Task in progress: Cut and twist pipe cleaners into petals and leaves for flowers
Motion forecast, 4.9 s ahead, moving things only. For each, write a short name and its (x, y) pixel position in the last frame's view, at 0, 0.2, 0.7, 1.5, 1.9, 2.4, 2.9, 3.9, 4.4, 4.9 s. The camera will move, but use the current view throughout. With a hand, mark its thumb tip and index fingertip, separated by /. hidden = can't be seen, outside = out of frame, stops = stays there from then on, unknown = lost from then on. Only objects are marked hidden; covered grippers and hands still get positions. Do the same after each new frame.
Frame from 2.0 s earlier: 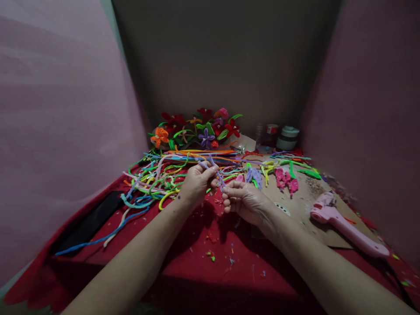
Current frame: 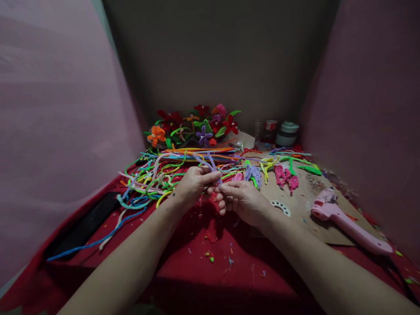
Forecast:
left hand: (222, 174)/(217, 181) (223, 174)/(219, 182) (219, 170)/(217, 170) (225, 176)/(219, 181) (219, 172)/(212, 178) (200, 155)/(199, 160) (225, 178)/(220, 183) stops
right hand: (220, 186)/(219, 192) (223, 186)/(223, 186) (221, 186)/(225, 189) (217, 192)/(222, 196) (218, 196)/(222, 199) (223, 188)/(226, 191) (224, 187)/(220, 191) (218, 191)/(220, 194) (218, 189)/(219, 194) (221, 189)/(221, 190)

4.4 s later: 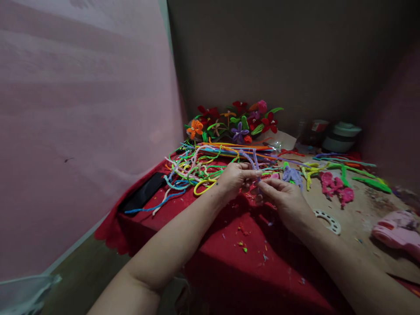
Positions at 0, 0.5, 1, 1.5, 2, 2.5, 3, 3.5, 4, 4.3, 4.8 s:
purple pipe cleaner: (256, 169) (256, 171) (257, 170) (257, 171) (258, 171) (271, 170) (277, 169) (275, 168) (272, 171) (270, 171) (265, 175)
left hand: (266, 173)/(256, 177) (265, 173)/(257, 175) (265, 174)/(256, 176) (264, 173)/(257, 179) (265, 173)/(257, 179) (268, 180)/(261, 182) (271, 189)/(269, 194) (269, 188)/(266, 193) (268, 181)/(264, 183) (266, 182)/(262, 182) (263, 176)/(259, 173)
right hand: (257, 183)/(256, 189) (260, 183)/(258, 185) (260, 185)/(258, 187) (259, 185)/(259, 189) (260, 184)/(259, 188) (268, 177)/(270, 180) (270, 175)/(276, 180) (271, 176)/(275, 179) (274, 174)/(275, 174) stops

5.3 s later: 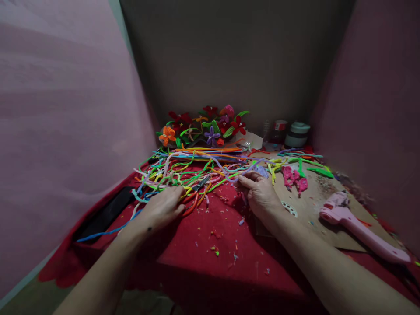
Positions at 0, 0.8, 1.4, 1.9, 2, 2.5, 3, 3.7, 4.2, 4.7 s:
purple pipe cleaner: (231, 178) (227, 182) (236, 187) (244, 170) (243, 168) (217, 184) hidden hidden hidden hidden
scissors with yellow and red handles: (189, 196) (202, 212) (202, 217) (198, 223) (195, 219) stops
left hand: (182, 201)/(182, 200) (199, 214)/(199, 211) (198, 217)/(198, 213) (220, 204)/(218, 203) (220, 206)/(219, 207) (224, 187)/(221, 192) (175, 239)/(176, 237) (206, 164)/(209, 155) (205, 169)/(208, 159) (207, 173)/(208, 160)
right hand: (239, 176)/(243, 178) (234, 182)/(238, 182) (237, 185)/(241, 187) (240, 183)/(240, 183) (239, 182)/(242, 183) (220, 199)/(225, 201) (215, 207)/(218, 213) (216, 207)/(213, 214) (216, 209)/(210, 213) (220, 195)/(218, 202)

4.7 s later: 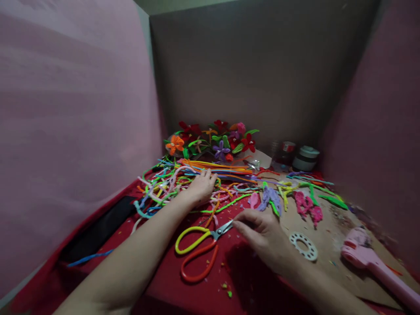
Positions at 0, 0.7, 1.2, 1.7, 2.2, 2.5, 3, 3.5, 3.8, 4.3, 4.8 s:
purple pipe cleaner: hidden hidden hidden hidden (236, 174) (246, 172) (298, 135) (216, 167) (232, 183) (252, 199) (249, 207)
left hand: (215, 189)/(217, 175) (213, 185)/(216, 171) (212, 186)/(217, 175) (213, 187)/(224, 172) (220, 186)/(225, 175) (219, 185)/(223, 174) (220, 183)/(224, 171) (233, 172)/(234, 172) (242, 187)/(245, 186) (248, 195)/(244, 198) (252, 195)/(254, 196)
right hand: (237, 221)/(234, 228) (249, 179)/(242, 170) (255, 178)/(248, 170) (261, 175)/(258, 176) (261, 174)/(257, 175) (273, 173)/(269, 174) (319, 158)/(315, 159) (264, 195)/(254, 187) (255, 196)/(246, 192) (258, 196)/(255, 208) (246, 220)/(241, 230)

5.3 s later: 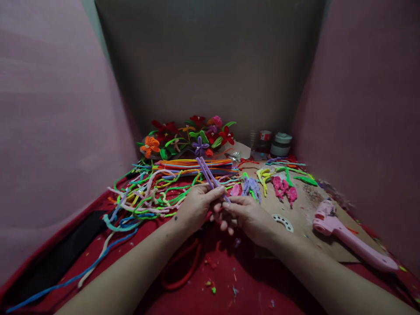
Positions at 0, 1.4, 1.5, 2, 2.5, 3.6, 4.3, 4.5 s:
purple pipe cleaner: (213, 182) (209, 180) (211, 181) (213, 183) (220, 190) (222, 191) (229, 204) (219, 207)
left hand: (227, 188)/(226, 200) (223, 190)/(222, 192) (224, 191)/(222, 194) (224, 188)/(219, 196) (227, 193)/(220, 199) (228, 196)/(225, 201) (226, 211)/(225, 214) (225, 211)/(219, 217)
right hand: (224, 209)/(216, 213) (227, 204)/(224, 207) (226, 206)/(224, 210) (223, 210)/(232, 215) (228, 204)/(225, 205) (228, 202)/(230, 206) (228, 211)/(234, 220) (232, 212)/(229, 222)

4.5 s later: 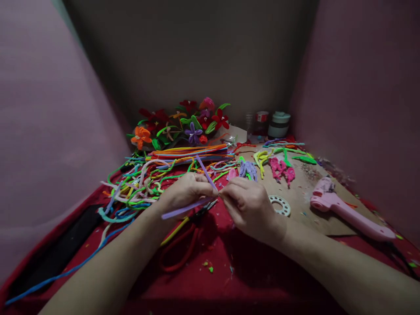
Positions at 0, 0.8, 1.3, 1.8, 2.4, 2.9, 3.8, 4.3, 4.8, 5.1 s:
purple pipe cleaner: (211, 192) (217, 179) (220, 174) (219, 194) (230, 195) (229, 192) (231, 193) (229, 190) (228, 185) (233, 185)
left hand: (218, 195)/(211, 201) (222, 187)/(220, 194) (219, 181)/(215, 188) (219, 186)/(214, 194) (219, 191)/(214, 196) (226, 184)/(219, 188) (232, 191)/(220, 197) (232, 192)/(230, 185) (231, 190)/(227, 189) (234, 189)/(228, 192)
right hand: (225, 196)/(222, 205) (223, 190)/(228, 202) (220, 191)/(227, 199) (220, 188)/(221, 197) (223, 184)/(227, 191) (225, 182)/(227, 188) (225, 184)/(227, 191) (225, 178)/(228, 185) (228, 176)/(231, 182) (231, 175)/(235, 180)

